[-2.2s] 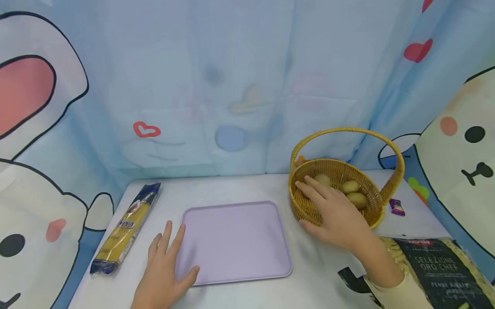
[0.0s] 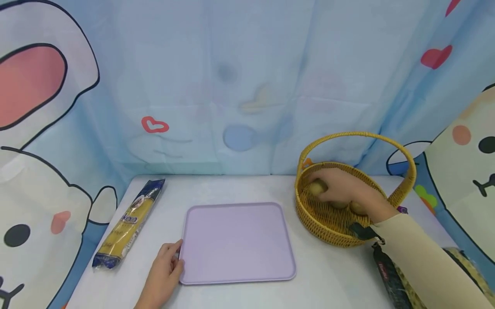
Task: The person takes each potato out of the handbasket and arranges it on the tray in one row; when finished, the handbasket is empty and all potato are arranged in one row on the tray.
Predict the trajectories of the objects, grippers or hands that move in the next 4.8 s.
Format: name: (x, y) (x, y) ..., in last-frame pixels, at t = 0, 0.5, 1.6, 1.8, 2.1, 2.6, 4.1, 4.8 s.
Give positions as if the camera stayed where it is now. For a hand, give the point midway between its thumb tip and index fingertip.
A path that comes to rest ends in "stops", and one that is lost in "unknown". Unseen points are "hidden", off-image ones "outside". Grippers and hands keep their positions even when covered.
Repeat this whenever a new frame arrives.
small round potato: (316, 188) (314, 191) (253, 198) (243, 200) (229, 201) (212, 206) (200, 213) (200, 213)
right hand: (323, 187) (322, 191) (263, 198) (253, 199) (240, 201) (223, 205) (226, 207) (267, 194)

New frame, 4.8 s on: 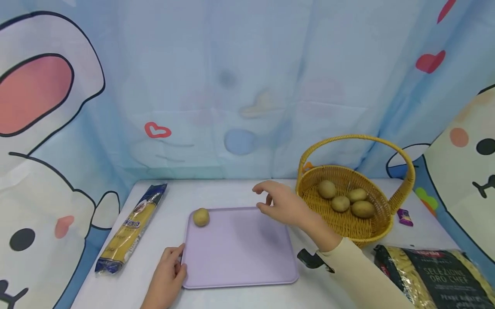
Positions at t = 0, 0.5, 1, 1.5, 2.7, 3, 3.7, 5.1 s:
plump brownish potato: (327, 189) (327, 189) (327, 189) (326, 188) (317, 184) (308, 188) (270, 203) (225, 213)
right hand: (269, 197) (307, 186) (333, 180) (333, 183) (324, 184) (315, 188) (281, 202) (237, 211)

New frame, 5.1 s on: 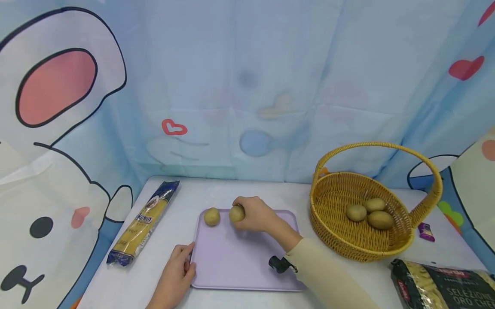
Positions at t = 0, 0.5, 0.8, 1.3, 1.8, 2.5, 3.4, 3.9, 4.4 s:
right hand: (249, 213) (244, 212) (242, 211) (245, 212) (252, 208) (265, 200) (305, 193) (333, 186) (349, 191)

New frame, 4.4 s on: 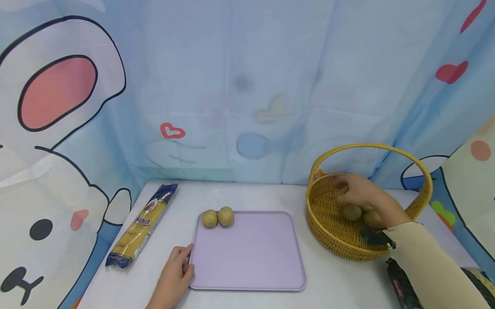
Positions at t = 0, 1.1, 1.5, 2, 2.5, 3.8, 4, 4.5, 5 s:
small oval potato: (351, 212) (346, 210) (336, 202) (310, 201) (279, 206) (242, 217) stops
right hand: (344, 191) (353, 209) (342, 200) (315, 200) (288, 206) (252, 214) (251, 214) (257, 214) (275, 206)

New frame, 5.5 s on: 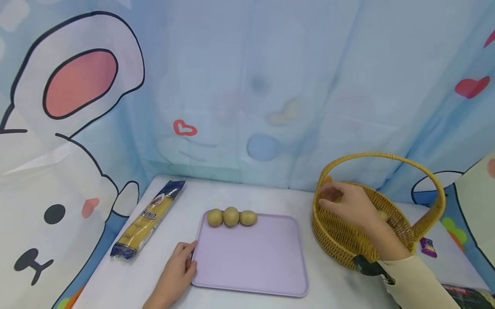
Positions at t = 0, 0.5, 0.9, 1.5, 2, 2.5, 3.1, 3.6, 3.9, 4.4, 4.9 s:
pale yellow potato: (381, 215) (381, 215) (381, 215) (372, 219) (368, 224) (364, 219) (349, 210) (323, 207) (305, 210) (286, 212) (270, 220)
right hand: (330, 196) (357, 196) (375, 199) (378, 213) (375, 220) (369, 214) (354, 206) (329, 205) (314, 208) (296, 210) (281, 216)

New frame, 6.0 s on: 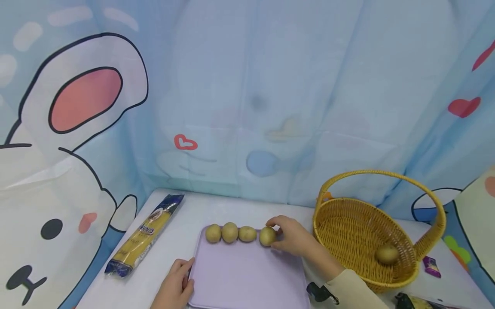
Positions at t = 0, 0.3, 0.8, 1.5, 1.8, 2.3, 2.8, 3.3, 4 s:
right hand: (282, 233) (287, 231) (309, 222) (353, 217) (362, 220) (380, 232) (385, 241) (387, 251) (386, 255)

